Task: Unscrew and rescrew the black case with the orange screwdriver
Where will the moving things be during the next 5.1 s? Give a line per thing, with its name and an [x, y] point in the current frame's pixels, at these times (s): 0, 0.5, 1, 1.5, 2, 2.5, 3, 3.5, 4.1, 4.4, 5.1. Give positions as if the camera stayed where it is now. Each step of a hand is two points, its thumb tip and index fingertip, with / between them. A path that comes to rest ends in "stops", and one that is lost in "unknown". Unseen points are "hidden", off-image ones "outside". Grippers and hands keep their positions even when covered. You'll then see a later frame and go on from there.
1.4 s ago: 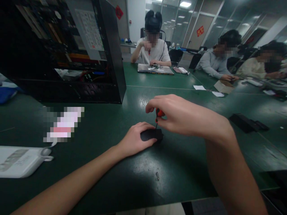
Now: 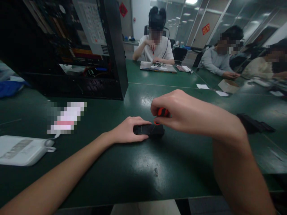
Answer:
orange and black screwdriver: [159, 117] [154, 119] [155, 122] [154, 119] [153, 123] [155, 116] [156, 118] [151, 115] [165, 114] [165, 114] [163, 117]
left hand: [148, 136]/[153, 126] [146, 136]/[152, 126] [148, 135]/[154, 126] [151, 135]/[154, 127] [153, 137]/[156, 128] [160, 137]/[154, 118] [158, 136]/[152, 116] [158, 136]/[153, 119] [157, 136]/[147, 115] unknown
right hand: [158, 117]/[159, 119] [154, 120]/[147, 121] [152, 124]/[150, 125] [151, 117]/[150, 120] [150, 117]/[153, 121] [149, 117]/[155, 118] [153, 119]/[150, 118] [149, 117]/[144, 118] [166, 111]/[162, 112] [165, 112]/[162, 113] [163, 117]/[158, 120]

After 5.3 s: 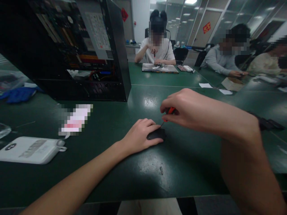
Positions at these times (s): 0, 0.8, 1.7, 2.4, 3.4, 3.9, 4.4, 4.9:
orange and black screwdriver: [168, 115] [187, 127] [186, 127] [183, 127] [177, 129] [174, 130] [174, 130] [167, 130]
right hand: [167, 117]/[168, 119] [187, 130]/[183, 131] [183, 125]/[188, 130] [179, 119]/[192, 128] [172, 122]/[181, 129] [168, 123]/[177, 131] [168, 123]/[177, 131] [163, 126]/[170, 132]

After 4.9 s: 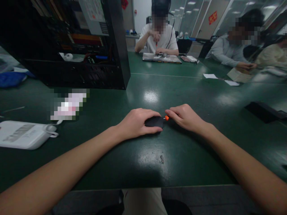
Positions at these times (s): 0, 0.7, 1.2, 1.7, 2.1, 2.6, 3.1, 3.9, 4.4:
orange and black screwdriver: [168, 118] [175, 111] [173, 114] [172, 113] [170, 111] [168, 111] [170, 109] [165, 105] [164, 102]
flat black case cover: [152, 121] [153, 116] [157, 117] [159, 120] [156, 118] [157, 119] [156, 116] [143, 108] [145, 110]
left hand: [160, 130]/[161, 117] [150, 123]/[151, 112] [156, 125]/[155, 113] [159, 132]/[160, 117] [156, 130]/[156, 118] [157, 130]/[158, 116] [158, 127]/[158, 115] [142, 106]/[145, 107] [143, 110]/[144, 110]
right hand: [164, 112]/[171, 120] [170, 106]/[178, 116] [168, 107]/[177, 117] [168, 108]/[176, 118] [167, 109]/[175, 118] [166, 108]/[173, 120] [167, 107]/[176, 119] [167, 112]/[169, 114] [157, 133]/[155, 114]

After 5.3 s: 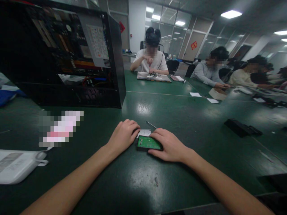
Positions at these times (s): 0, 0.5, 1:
black case body with green circuit board: [150, 143] [196, 130] [264, 149]
flat black case cover: [141, 133] [141, 133] [148, 137]
left hand: [140, 130]/[140, 131] [143, 130]/[143, 132] [148, 135]/[149, 133]
right hand: [149, 153]/[149, 139] [197, 135]/[196, 125] [261, 149]/[268, 151]

